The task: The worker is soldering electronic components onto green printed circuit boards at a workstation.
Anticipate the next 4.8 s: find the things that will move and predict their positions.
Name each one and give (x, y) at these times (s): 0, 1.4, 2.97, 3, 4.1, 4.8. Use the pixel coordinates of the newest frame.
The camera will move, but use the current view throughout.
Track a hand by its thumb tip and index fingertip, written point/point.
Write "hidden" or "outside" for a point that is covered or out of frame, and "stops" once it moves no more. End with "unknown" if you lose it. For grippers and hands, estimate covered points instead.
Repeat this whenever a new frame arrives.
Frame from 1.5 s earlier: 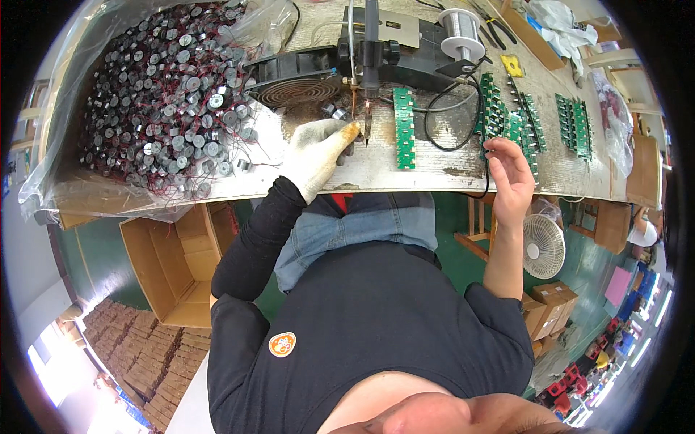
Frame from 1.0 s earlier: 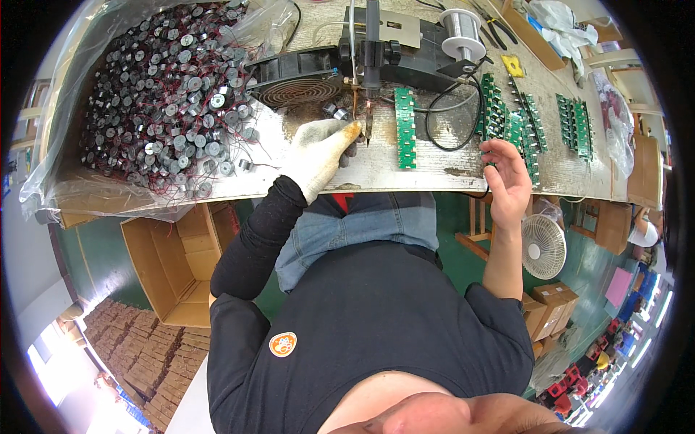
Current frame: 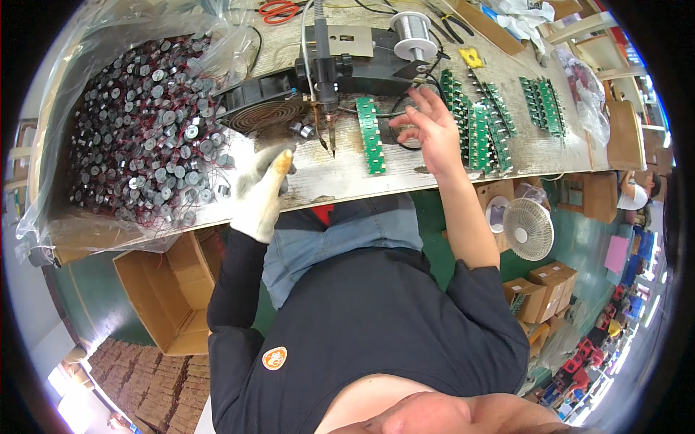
small round metal motor with red and black wires: (290, 169) hidden hidden hidden (245, 185) (245, 168)
left hand: (288, 153)/(292, 150) (258, 223)/(247, 215) (226, 208)/(208, 200) (222, 208)/(203, 199) (229, 177)/(230, 170) (232, 169)/(230, 163)
right hand: (411, 109)/(420, 88) (403, 218)/(420, 231) (417, 143)/(424, 148) (418, 144)/(425, 148) (401, 159)/(411, 164) (407, 162)/(415, 168)

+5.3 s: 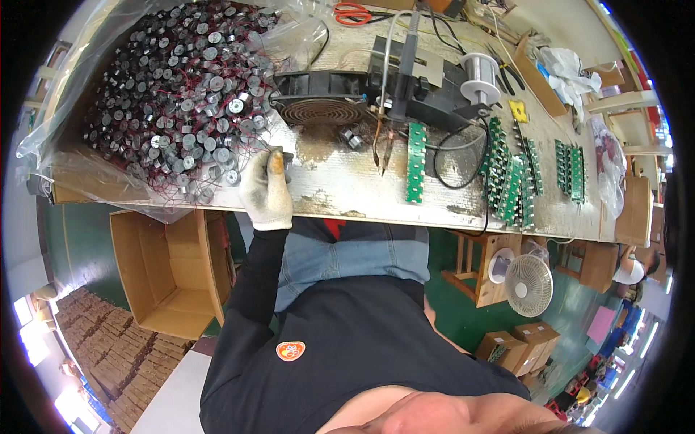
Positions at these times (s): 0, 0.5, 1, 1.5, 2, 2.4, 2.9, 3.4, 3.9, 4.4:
small round metal motor with red and black wires: (287, 158) (297, 163) (300, 156) (296, 156) (274, 162) (271, 157) (287, 157) (294, 172) (294, 175) (288, 167)
left hand: (276, 154)/(275, 151) (293, 161)/(291, 157) (293, 155)/(292, 150) (290, 157)/(286, 152) (262, 155)/(265, 149) (261, 154)/(256, 143) (279, 157)/(277, 148) (309, 163)/(303, 153) (308, 165)/(304, 158) (300, 156)/(302, 155)
right hand: (416, 299)/(422, 290) (411, 222)/(412, 214) (415, 209)/(415, 203) (415, 230)/(414, 227) (405, 293)/(402, 295) (434, 263)/(436, 263) (458, 210)/(460, 218) (441, 188)/(446, 199) (445, 187)/(448, 197) (449, 177)/(451, 186)

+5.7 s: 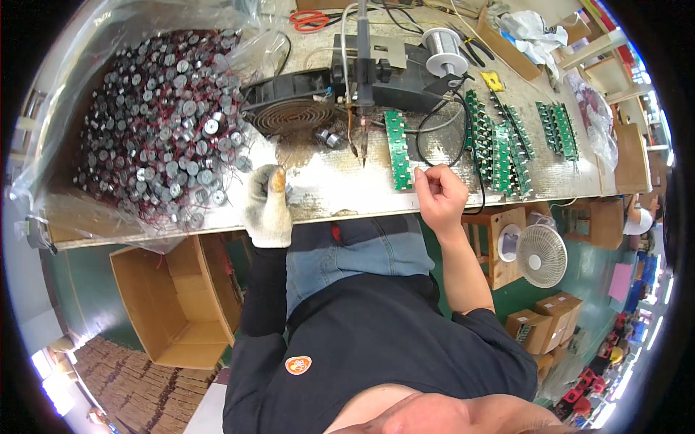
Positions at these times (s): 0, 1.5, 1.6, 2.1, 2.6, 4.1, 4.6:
small round metal motor with red and black wires: (286, 188) (293, 175) (295, 177) (290, 175) (287, 176) (277, 173) (276, 175)
left hand: (278, 173)/(275, 168) (290, 175)/(286, 170) (290, 176)/(286, 171) (284, 172)/(280, 166) (282, 173)/(278, 167) (290, 164)/(286, 157) (286, 167)/(281, 163)
right hand: (418, 173)/(427, 182) (418, 176)/(427, 183) (425, 176)/(432, 180) (375, 421)/outside outside (426, 161)/(436, 180) (415, 153)/(424, 169)

